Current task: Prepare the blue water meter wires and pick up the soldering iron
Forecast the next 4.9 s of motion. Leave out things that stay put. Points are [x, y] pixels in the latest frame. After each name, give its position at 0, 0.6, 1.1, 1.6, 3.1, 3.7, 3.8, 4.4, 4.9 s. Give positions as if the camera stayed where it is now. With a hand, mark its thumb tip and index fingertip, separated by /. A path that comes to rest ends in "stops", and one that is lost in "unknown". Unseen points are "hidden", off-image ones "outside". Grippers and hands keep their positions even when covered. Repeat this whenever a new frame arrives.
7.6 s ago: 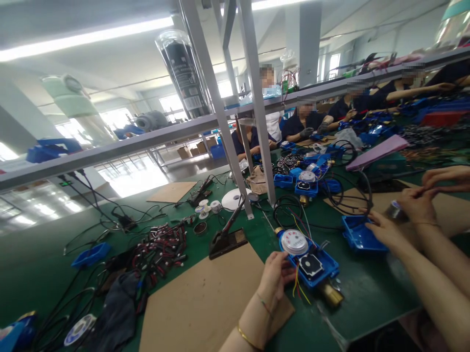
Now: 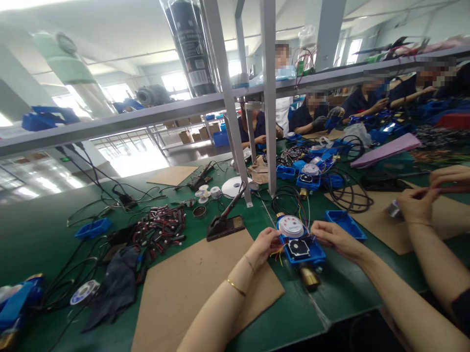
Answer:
right hand: [313, 231]/[317, 239] [314, 226]/[319, 236] [319, 239]/[312, 237] [318, 236]/[319, 244] [326, 234]/[322, 234] [312, 230]/[311, 235] [314, 229]/[312, 237] [309, 235]/[309, 231] [317, 240]/[314, 242]

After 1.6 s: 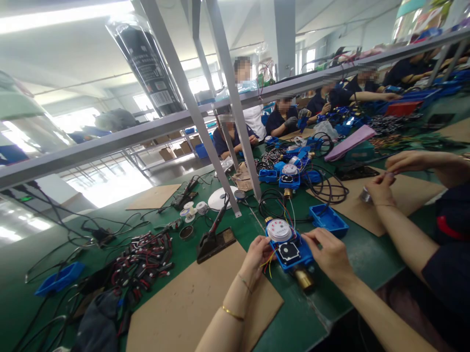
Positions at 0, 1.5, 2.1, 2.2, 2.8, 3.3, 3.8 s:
right hand: [306, 236]/[308, 244] [313, 234]/[309, 234] [299, 232]/[301, 237] [301, 231]/[302, 238] [297, 237]/[297, 232] [305, 242]/[304, 244] [298, 238]/[304, 246]

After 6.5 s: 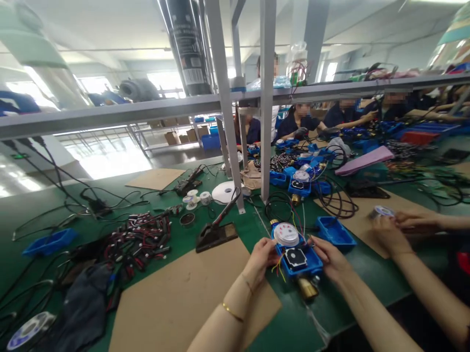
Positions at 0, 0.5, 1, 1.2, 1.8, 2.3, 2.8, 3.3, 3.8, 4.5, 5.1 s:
left hand: [278, 239]/[272, 246] [278, 240]/[273, 246] [278, 239]/[272, 245] [278, 239]/[273, 245] [277, 239]/[272, 246] [277, 239]/[273, 246] [277, 239]/[272, 246] [277, 240]/[272, 246] [277, 238]/[273, 247] [238, 295]/[244, 318] [259, 278]/[256, 265]
right hand: [311, 237]/[307, 245] [318, 239]/[310, 240] [312, 246]/[313, 245] [311, 242]/[310, 243] [314, 252]/[312, 253] [311, 245]/[310, 245] [315, 252]/[312, 251] [322, 244]/[318, 241] [313, 241]/[310, 241] [346, 269]/[346, 288] [340, 270]/[344, 290]

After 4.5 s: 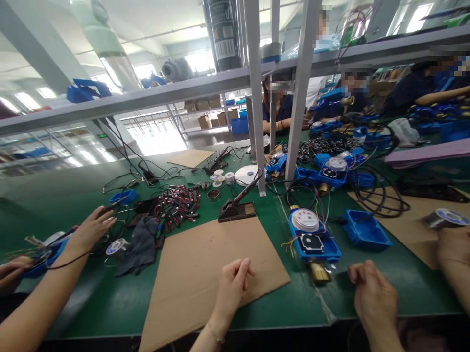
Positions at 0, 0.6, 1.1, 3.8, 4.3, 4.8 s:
small white spool of solder wire: [230, 178] [230, 178] [230, 178] [226, 180] [224, 172] [205, 215]
left hand: [248, 257]/[252, 276] [269, 249]/[268, 239] [292, 248]/[290, 238] [225, 178]/[223, 179] [227, 166]/[222, 166] [208, 225]/[207, 214]

